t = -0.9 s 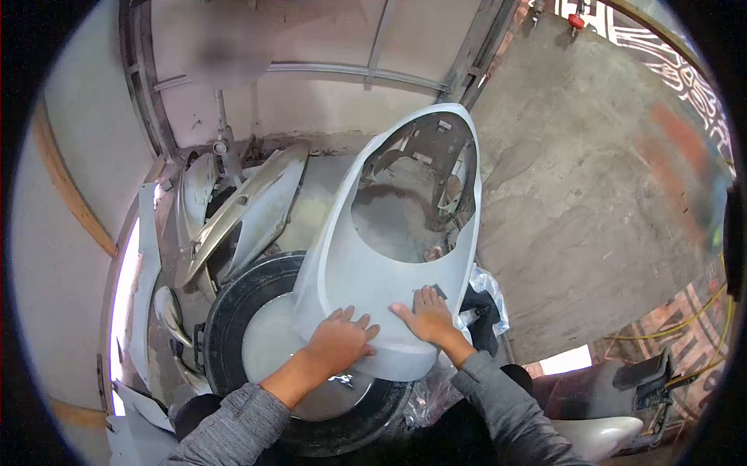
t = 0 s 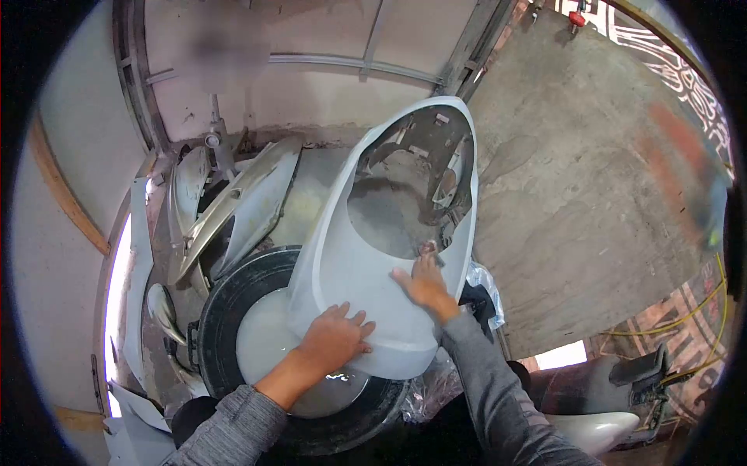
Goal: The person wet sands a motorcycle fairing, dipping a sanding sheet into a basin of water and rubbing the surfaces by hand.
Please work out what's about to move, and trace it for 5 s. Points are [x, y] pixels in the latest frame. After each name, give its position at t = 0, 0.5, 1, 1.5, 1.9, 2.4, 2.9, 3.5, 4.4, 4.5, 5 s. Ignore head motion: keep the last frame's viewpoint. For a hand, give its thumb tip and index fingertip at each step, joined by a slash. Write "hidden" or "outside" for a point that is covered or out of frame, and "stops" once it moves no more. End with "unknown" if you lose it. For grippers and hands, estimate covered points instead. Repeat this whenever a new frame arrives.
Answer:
light gray motorcycle fairing: [388, 259] [388, 258] [392, 258] [391, 257] [391, 256] [391, 258] [391, 259] [388, 263] [397, 284] [396, 287] [389, 276]
small dark sanding sheet: [430, 253] [431, 256] [432, 260] [435, 281] [435, 271] [429, 289] [443, 251] [436, 291] [416, 351] [416, 347] [423, 320]
left hand: [370, 352]/[370, 329] [370, 353]/[370, 329] [370, 352]/[372, 325] [369, 351]/[370, 324] [370, 350]/[369, 326] [370, 355]/[373, 327] [370, 355]/[373, 328] [370, 354]/[371, 330] [343, 363]/[339, 323] [323, 356]/[306, 314] [261, 347]/[269, 351]

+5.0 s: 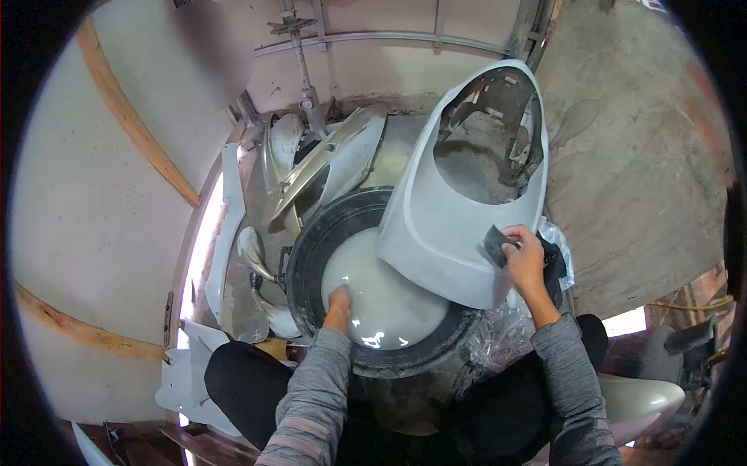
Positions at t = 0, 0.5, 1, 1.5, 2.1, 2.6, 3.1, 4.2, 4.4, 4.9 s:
light gray motorcycle fairing: [469, 203] [473, 203] [479, 200] [483, 195] [485, 192] [483, 193] [484, 195] [478, 200] stops
small dark sanding sheet: [497, 245] [482, 244] [527, 239] [546, 217] [546, 207] [544, 207] [532, 216] [490, 268] [475, 260] [479, 252]
left hand: [345, 282]/[352, 287] [369, 220]/[386, 221] [525, 271]/[517, 250] [541, 248]/[532, 206] [529, 276]/[514, 232] [542, 231]/[529, 201] [500, 255]/[479, 225] [416, 297]/[440, 246] [421, 285]/[441, 242] [422, 282]/[441, 242]
right hand: [507, 245]/[506, 233] [491, 244]/[492, 232] [534, 240]/[533, 227] [553, 219]/[552, 205] [553, 210]/[552, 197] [552, 209]/[552, 197] [540, 218]/[535, 204] [492, 281]/[488, 266] [488, 272]/[482, 263] [483, 261]/[476, 257]

